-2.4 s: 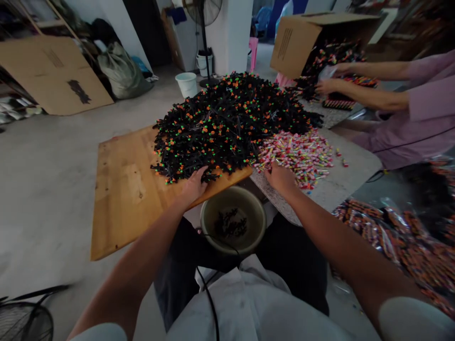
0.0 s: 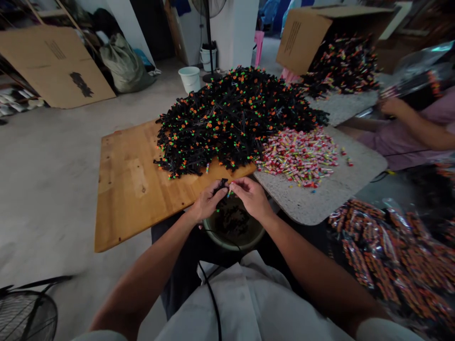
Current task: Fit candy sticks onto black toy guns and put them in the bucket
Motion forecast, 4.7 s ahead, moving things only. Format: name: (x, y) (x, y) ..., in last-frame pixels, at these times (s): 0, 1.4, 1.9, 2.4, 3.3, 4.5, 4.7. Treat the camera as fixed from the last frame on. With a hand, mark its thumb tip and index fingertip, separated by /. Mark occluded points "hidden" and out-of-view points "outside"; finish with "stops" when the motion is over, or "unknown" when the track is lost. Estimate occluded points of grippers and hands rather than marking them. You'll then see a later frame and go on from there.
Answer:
bunch of black toy guns: (222, 186) (215, 216) (215, 216) (217, 219) (224, 215) (222, 210) (226, 207)
pink and white candy stick: (230, 192) (234, 202) (232, 200) (235, 204) (235, 209) hidden hidden
left hand: (227, 189)/(230, 189) (225, 214)/(231, 216) (225, 209)/(226, 214) (229, 213)/(226, 220) (225, 211)/(221, 212) (222, 214)/(219, 217) (228, 209)/(224, 208)
right hand: (232, 184)/(233, 184) (231, 208)/(229, 209) (227, 207)/(227, 205) (231, 210)/(231, 208) (232, 212)/(234, 213) (230, 217)/(232, 220) (232, 216)/(234, 220)

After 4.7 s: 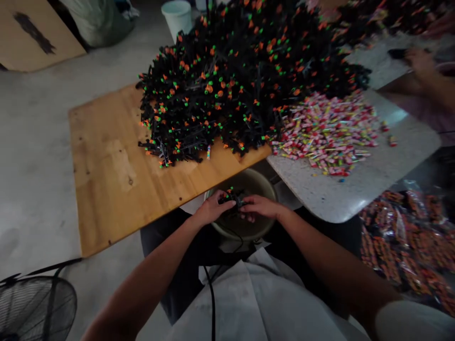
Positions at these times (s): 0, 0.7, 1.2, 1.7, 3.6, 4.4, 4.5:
bunch of black toy guns: (232, 198) (241, 203) (227, 197) (230, 192) (225, 192) (227, 197) (224, 198)
pink and white candy stick: hidden hidden (290, 157) (264, 198) (261, 196) hidden hidden
left hand: (235, 202)/(229, 199) (253, 198)/(243, 192) (237, 190)/(231, 181) (236, 185)/(233, 176) (224, 198)/(226, 185) (233, 186)/(228, 187) (227, 182)/(225, 187)
right hand: (240, 210)/(241, 212) (297, 154)/(291, 153) (282, 162)/(282, 165) (267, 201)/(263, 194) (259, 198)/(262, 200) (293, 139)/(295, 142) unknown

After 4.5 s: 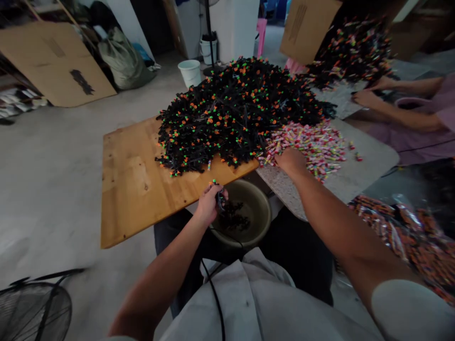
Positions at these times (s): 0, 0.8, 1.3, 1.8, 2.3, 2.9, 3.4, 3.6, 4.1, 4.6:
bunch of black toy guns: (220, 198) (218, 186) (219, 189) (221, 190) (220, 194) (239, 213) hidden hidden hidden hidden
pink and white candy stick: hidden (240, 193) (238, 195) (239, 194) (231, 200) (247, 214) hidden hidden hidden hidden
pink and white candy stick: hidden hidden hidden hidden hidden hidden hidden (267, 159) (231, 185) (226, 191)
left hand: (222, 185)/(220, 190) (213, 176)/(215, 175) (214, 178)/(215, 177) (214, 176)/(216, 177) (211, 179)/(212, 178) (208, 173)/(209, 168) (207, 157)/(206, 155) (202, 154)/(202, 154) (211, 159)/(210, 161) (209, 161)/(207, 167)

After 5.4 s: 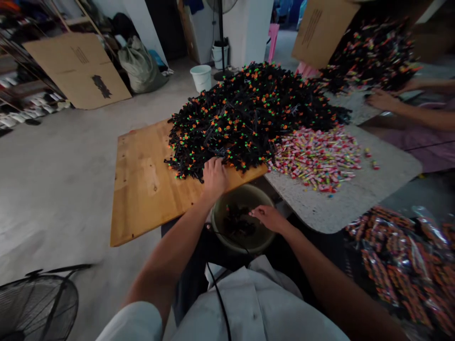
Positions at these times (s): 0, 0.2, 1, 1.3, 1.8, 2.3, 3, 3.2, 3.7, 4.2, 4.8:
black toy gun: hidden hidden (224, 175) (231, 174) (235, 176) (234, 178) (233, 176) (233, 178) (227, 185) (242, 215) hidden
pink and white candy stick: hidden hidden (255, 183) (246, 184) (247, 189) (248, 186) (248, 188) (250, 187) (251, 195) (248, 211) hidden
left hand: (224, 169)/(225, 165) (222, 166)/(222, 167) (225, 168)/(223, 164) (231, 168)/(226, 169) (233, 170)/(228, 170) (231, 171)/(225, 173) (233, 171)/(225, 173) (233, 173)/(225, 176) (230, 188)/(225, 191) (245, 215)/(240, 216) (207, 175)/(211, 168)
right hand: (252, 209)/(254, 216) (271, 184)/(269, 188) (254, 181)/(256, 186) (246, 184)/(247, 186) (247, 189)/(248, 189) (250, 187)/(250, 187) (252, 186)/(252, 186) (254, 186)/(254, 186) (254, 193)/(254, 194) (249, 207)/(250, 212) (273, 178)/(271, 179)

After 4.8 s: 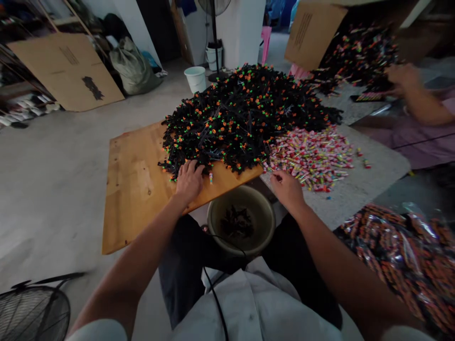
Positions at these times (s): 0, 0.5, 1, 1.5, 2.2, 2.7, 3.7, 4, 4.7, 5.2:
black toy gun: hidden (195, 170) (201, 177) (229, 193) (234, 200) hidden hidden hidden hidden hidden
black toy gun: hidden hidden hidden hidden hidden hidden (217, 181) (218, 182) (234, 215) hidden
pink and white candy stick: hidden hidden hidden hidden hidden (270, 173) (228, 193) (230, 193) (247, 220) hidden
black toy gun: hidden hidden hidden hidden hidden hidden hidden hidden (197, 174) (188, 177)
left hand: (202, 178)/(206, 171) (197, 171)/(199, 167) (209, 176)/(206, 175) (236, 194)/(238, 194) (237, 206)/(240, 204) (204, 175)/(204, 172) (219, 174)/(223, 184) (220, 173)/(222, 183) (201, 175)/(201, 175) (197, 182)/(186, 176)
right hand: (269, 179)/(267, 180) (263, 174)/(262, 168) unknown

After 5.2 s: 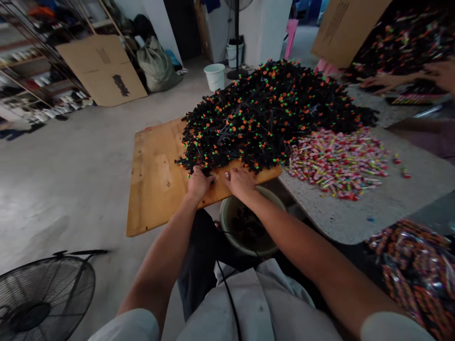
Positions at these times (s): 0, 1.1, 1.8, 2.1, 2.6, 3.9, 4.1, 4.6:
black toy gun: (205, 171) (223, 182) (228, 182) (228, 182) (237, 190) hidden hidden hidden
pink and white candy stick: (227, 176) (234, 194) (246, 189) (244, 192) (259, 205) hidden hidden hidden
black toy gun: hidden (204, 178) (204, 178) (204, 178) (204, 178) (214, 183) (224, 183) (240, 193)
pink and white candy stick: hidden hidden hidden hidden hidden (269, 184) (252, 190) (251, 191)
left hand: (214, 177)/(204, 170) (231, 178)/(228, 184) (238, 177)/(233, 181) (239, 178)/(233, 184) (253, 201)/(255, 206) (215, 189)/(213, 185) (226, 190)/(225, 185) (244, 197)/(243, 200)
right hand: (227, 175)/(232, 175) (233, 195)/(234, 198) (249, 188)/(250, 192) (246, 192)/(246, 197) (257, 202)/(252, 202) (267, 182)/(270, 184) (249, 188)/(251, 189) (251, 190)/(252, 190)

